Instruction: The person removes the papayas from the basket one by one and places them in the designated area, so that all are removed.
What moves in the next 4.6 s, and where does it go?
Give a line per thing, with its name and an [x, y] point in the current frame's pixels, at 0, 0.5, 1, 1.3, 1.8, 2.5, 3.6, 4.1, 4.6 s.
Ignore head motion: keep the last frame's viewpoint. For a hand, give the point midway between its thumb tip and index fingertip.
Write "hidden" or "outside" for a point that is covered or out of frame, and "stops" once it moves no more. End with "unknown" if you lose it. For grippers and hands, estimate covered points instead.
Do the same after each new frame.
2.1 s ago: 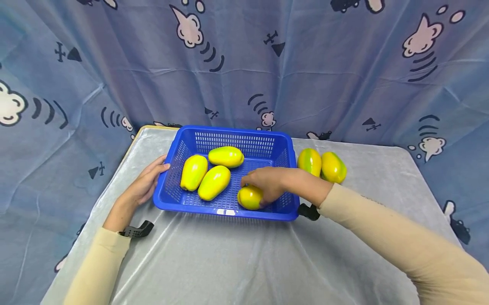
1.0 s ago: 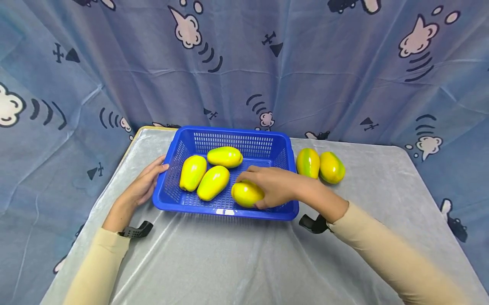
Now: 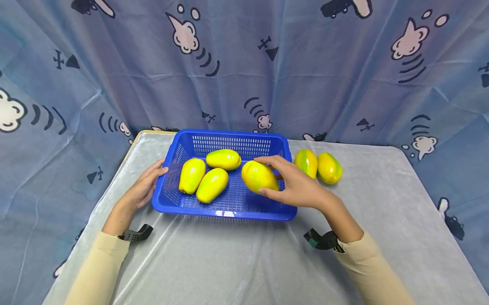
yellow papaya with green streak: [260, 177] [273, 172] [282, 164] [284, 161] [295, 158] [319, 153] [346, 152] [355, 156] [353, 162]
right hand: [265, 176] [281, 167] [292, 160] [294, 157] [305, 155] [328, 148] [359, 146] [368, 148] [368, 155]

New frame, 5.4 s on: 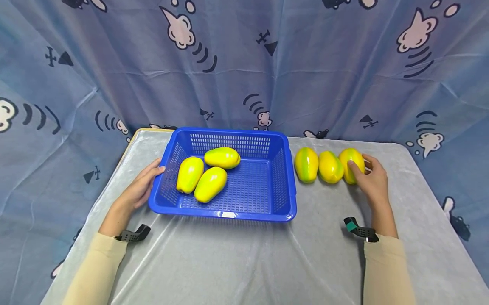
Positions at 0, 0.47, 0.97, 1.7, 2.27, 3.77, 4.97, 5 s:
right hand: [367, 158] [366, 158] [369, 157] [372, 149] [351, 143] [268, 153] [222, 174] [222, 176]

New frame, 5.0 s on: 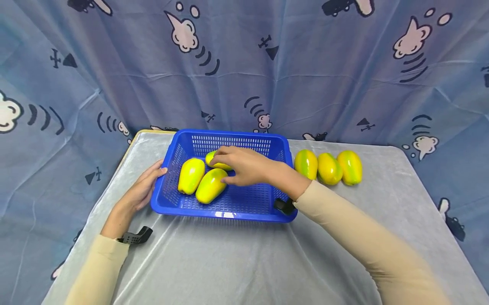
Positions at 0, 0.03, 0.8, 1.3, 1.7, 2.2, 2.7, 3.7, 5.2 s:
yellow papaya: [212, 186] [212, 186] [210, 189] [214, 192] [215, 189] [220, 184] [228, 181] [251, 176] [298, 179]
right hand: [224, 175] [224, 177] [219, 189] [223, 190] [223, 188] [227, 185] [234, 180] [258, 174] [311, 176]

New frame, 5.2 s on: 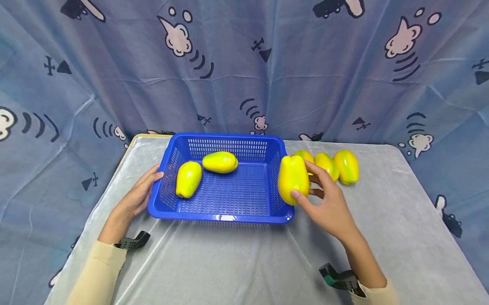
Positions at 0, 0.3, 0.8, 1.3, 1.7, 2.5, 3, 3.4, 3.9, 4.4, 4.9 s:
yellow papaya: [293, 180] [303, 182] [310, 188] [305, 197] [303, 203] [304, 200] [302, 197] stops
right hand: [307, 176] [316, 179] [324, 185] [321, 194] [318, 198] [322, 196] [324, 192] [325, 187] [318, 180] [312, 174] [304, 167]

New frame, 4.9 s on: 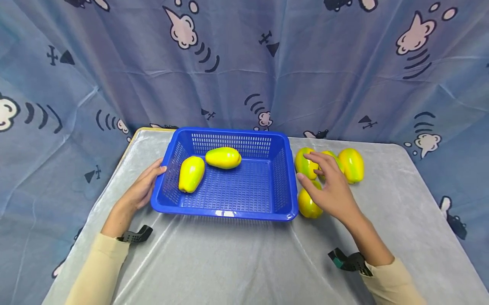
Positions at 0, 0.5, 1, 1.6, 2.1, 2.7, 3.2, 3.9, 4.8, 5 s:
right hand: [310, 166] [300, 159] [283, 153] [257, 149] [247, 146] [233, 152] [226, 154] [224, 158] [228, 157] [229, 159]

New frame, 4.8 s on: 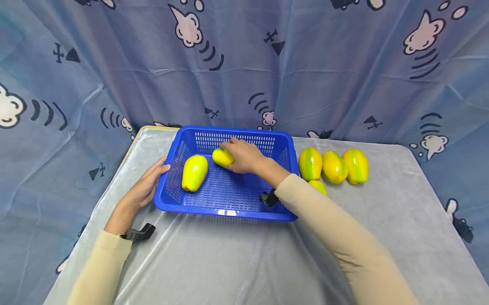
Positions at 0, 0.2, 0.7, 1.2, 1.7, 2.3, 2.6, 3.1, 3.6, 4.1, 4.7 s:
yellow-green papaya: [225, 158] [226, 158] [226, 162] [226, 160] [235, 159] [243, 161] [249, 162] [257, 164] [265, 166] [276, 166] [289, 169]
right hand: [232, 156] [233, 158] [232, 160] [232, 159] [242, 159] [249, 160] [255, 161] [262, 164] [272, 164] [284, 163] [299, 164]

